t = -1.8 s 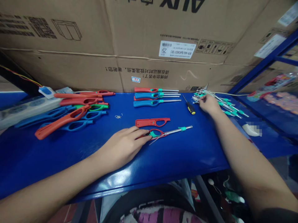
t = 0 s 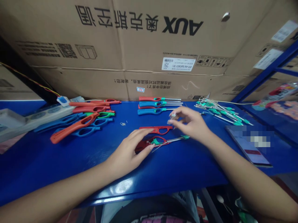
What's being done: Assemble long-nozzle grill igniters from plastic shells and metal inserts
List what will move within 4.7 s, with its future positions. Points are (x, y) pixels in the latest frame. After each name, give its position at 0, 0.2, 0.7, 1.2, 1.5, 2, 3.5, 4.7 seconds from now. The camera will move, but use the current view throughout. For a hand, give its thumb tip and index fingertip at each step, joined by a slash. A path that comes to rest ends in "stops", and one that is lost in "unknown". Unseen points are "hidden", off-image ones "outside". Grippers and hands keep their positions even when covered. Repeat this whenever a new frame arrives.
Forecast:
red igniter body with metal nozzle: (155, 142) (147, 143) (154, 138) (153, 142) (153, 143) (154, 143) (156, 142) (156, 141)
small metal igniter insert: (173, 116) (157, 146) (158, 145) (149, 135) (149, 139) (148, 140) (150, 141) (151, 143)
left hand: (151, 146)/(155, 130) (155, 151)/(158, 131) (154, 149)/(160, 143) (150, 138)/(149, 138) (151, 143)/(148, 142) (150, 143)/(148, 142) (152, 145)/(153, 143) (153, 146)/(155, 143)
right hand: (170, 121)/(172, 117) (156, 151)/(155, 148) (161, 148)/(157, 145) (160, 151)/(157, 149) (161, 150)/(158, 150) (160, 145)/(159, 147) (158, 141)/(158, 141) (158, 145)/(158, 144)

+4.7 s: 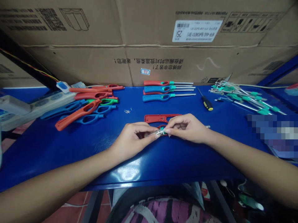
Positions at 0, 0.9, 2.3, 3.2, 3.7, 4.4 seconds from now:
left hand: (160, 136)/(161, 133) (160, 134)/(159, 131) (152, 135)/(154, 131) (152, 135)/(155, 135) (152, 134)/(155, 133) (150, 133)/(153, 131)
right hand: (165, 135)/(166, 134) (164, 131)/(166, 129) (168, 124)/(161, 121) (170, 138)/(158, 137) (170, 139)/(158, 135) (170, 133)/(163, 130)

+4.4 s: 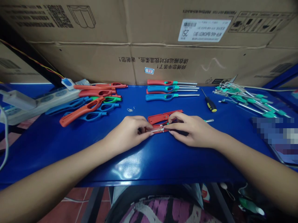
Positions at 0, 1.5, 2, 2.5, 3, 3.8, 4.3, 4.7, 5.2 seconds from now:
red igniter body with metal nozzle: (162, 129) (164, 129) (164, 129) (167, 129) stops
red cover shell half: (163, 116) (163, 116) (163, 116) (165, 117) (167, 118) (163, 128) stops
left hand: (152, 132)/(156, 131) (156, 131)/(159, 130) (156, 132)/(157, 130) (154, 132)/(159, 130) (152, 126)/(160, 116) (154, 132)/(159, 125) stops
right hand: (173, 132)/(165, 129) (171, 133)/(162, 130) (171, 133)/(162, 129) (181, 121)/(180, 121) (179, 113)/(177, 111) (174, 132)/(168, 123) stops

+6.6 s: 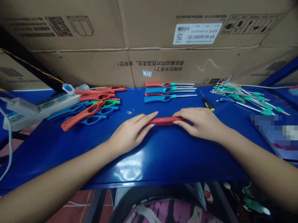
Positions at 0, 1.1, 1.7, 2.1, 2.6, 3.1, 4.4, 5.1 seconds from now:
red igniter body with metal nozzle: (165, 123) (166, 127) (161, 123) (156, 120) (159, 127) (157, 129) (158, 133) (158, 125)
red cover shell half: (163, 120) (162, 127) (157, 124) (152, 121) (155, 127) (152, 129) (152, 134) (152, 125)
black and yellow screwdriver: (208, 104) (208, 104) (208, 104) (208, 104) (208, 104) (208, 104) (208, 104) (204, 99)
left hand: (152, 128)/(157, 114) (158, 136)/(161, 128) (154, 131)/(156, 125) (151, 127)/(153, 121) (154, 133)/(158, 127) (158, 136)/(154, 139) (156, 138)/(157, 136) (149, 131)/(147, 122)
right hand: (175, 122)/(173, 119) (177, 129)/(172, 126) (173, 126)/(169, 114) (183, 113)/(180, 111) (174, 128)/(169, 120) (173, 129)/(170, 127) (172, 133)/(169, 131) (192, 100)/(197, 99)

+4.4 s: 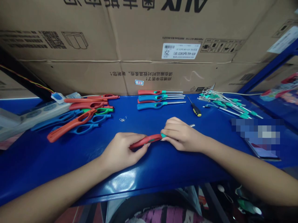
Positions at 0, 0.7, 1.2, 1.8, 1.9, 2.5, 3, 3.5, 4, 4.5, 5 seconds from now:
red igniter body with metal nozzle: (150, 140) (151, 132) (160, 134) (160, 139) (161, 140) (168, 142) (169, 142) (169, 142) (159, 142) (163, 143) (162, 143)
red cover shell half: (145, 141) (145, 132) (153, 134) (155, 139) (155, 139) (161, 141) (164, 141) (164, 141) (156, 141) (161, 142) (160, 142)
black and yellow screwdriver: (196, 110) (192, 106) (216, 88) (138, 108) (138, 108) (171, 107) (174, 112) (176, 114) (168, 133) (173, 120) (169, 123)
small silver screw: hidden hidden hidden hidden (120, 120) (146, 131) (148, 139) (148, 145) (153, 155) (150, 143) (150, 143)
left hand: (148, 144)/(150, 143) (142, 138)/(140, 129) (142, 140)/(146, 134) (147, 147)/(150, 137) (148, 147)/(151, 137) (152, 152)/(158, 138) (150, 141)/(150, 140) (151, 146)/(152, 146) (156, 156)/(157, 158) (154, 151)/(157, 137) (151, 150)/(157, 138)
right hand: (163, 139)/(161, 137) (181, 107)/(185, 106) (204, 89)/(205, 85) (135, 112)/(136, 108) (135, 111)/(137, 107) (180, 95)/(174, 104) (181, 96)/(173, 108) (177, 106)/(174, 112) (158, 147)/(164, 120) (160, 132)/(172, 102) (159, 133)/(166, 106)

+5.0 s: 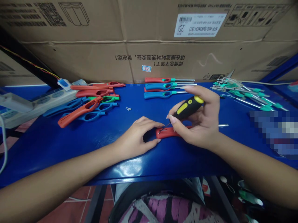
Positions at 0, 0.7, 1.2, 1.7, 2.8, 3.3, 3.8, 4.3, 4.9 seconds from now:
red igniter body with metal nozzle: (170, 133) (169, 134) (170, 133) (173, 130) (174, 134) (175, 134) stops
black and yellow screwdriver: (187, 108) (187, 114) (180, 109) (166, 119) (169, 111) (167, 108) (170, 109) (172, 109) (169, 110)
left hand: (159, 139)/(165, 128) (160, 140)/(165, 129) (160, 140)/(163, 133) (160, 140)/(161, 136) (161, 142)/(163, 134) stops
right hand: (170, 122)/(184, 89) (169, 127)/(186, 97) (171, 125)/(175, 89) (160, 129)/(148, 104) (163, 113)/(153, 91) (168, 110)/(155, 90) (173, 109)/(158, 90) (166, 116)/(159, 96) (178, 111)/(155, 96)

